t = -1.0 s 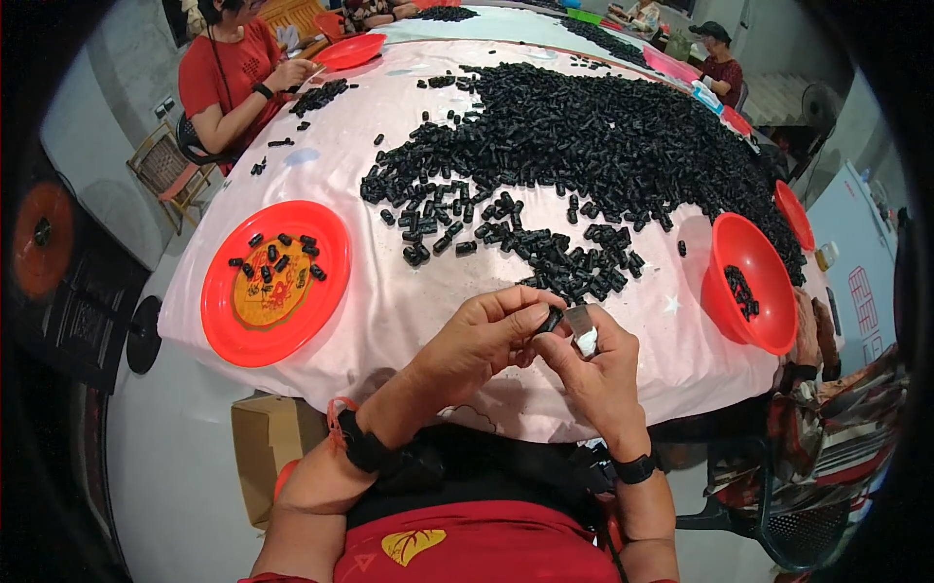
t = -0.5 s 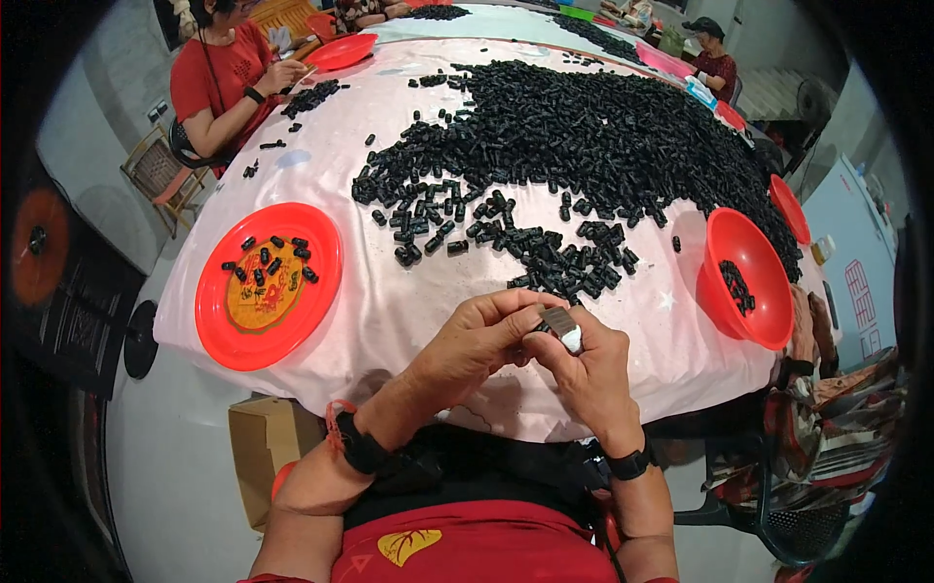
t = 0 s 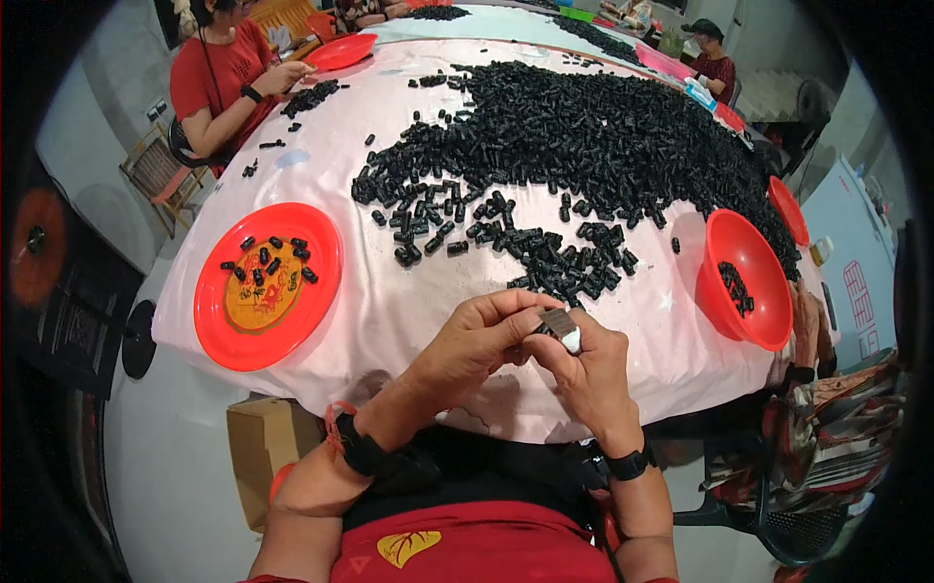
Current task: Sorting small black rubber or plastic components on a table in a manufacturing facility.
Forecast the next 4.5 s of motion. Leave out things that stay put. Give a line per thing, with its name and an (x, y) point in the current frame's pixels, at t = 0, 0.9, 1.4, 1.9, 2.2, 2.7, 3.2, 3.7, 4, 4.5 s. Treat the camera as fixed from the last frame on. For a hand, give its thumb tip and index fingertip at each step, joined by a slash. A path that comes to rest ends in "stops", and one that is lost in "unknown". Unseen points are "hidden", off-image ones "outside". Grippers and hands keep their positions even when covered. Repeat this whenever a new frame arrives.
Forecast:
metal blade with white wrapped grip: (563, 329) (602, 327) (581, 332) (570, 331) (569, 331) (565, 330) (591, 336) (591, 330) (608, 323) (571, 334)
right hand: (527, 341)/(545, 328) (564, 316)/(566, 317) (543, 343)/(553, 334) (526, 348)/(546, 316) (527, 347)/(546, 323) (526, 345)/(540, 317) (547, 334)/(558, 316) (554, 324)/(549, 320) (567, 315)/(564, 310) (530, 346)/(545, 341)

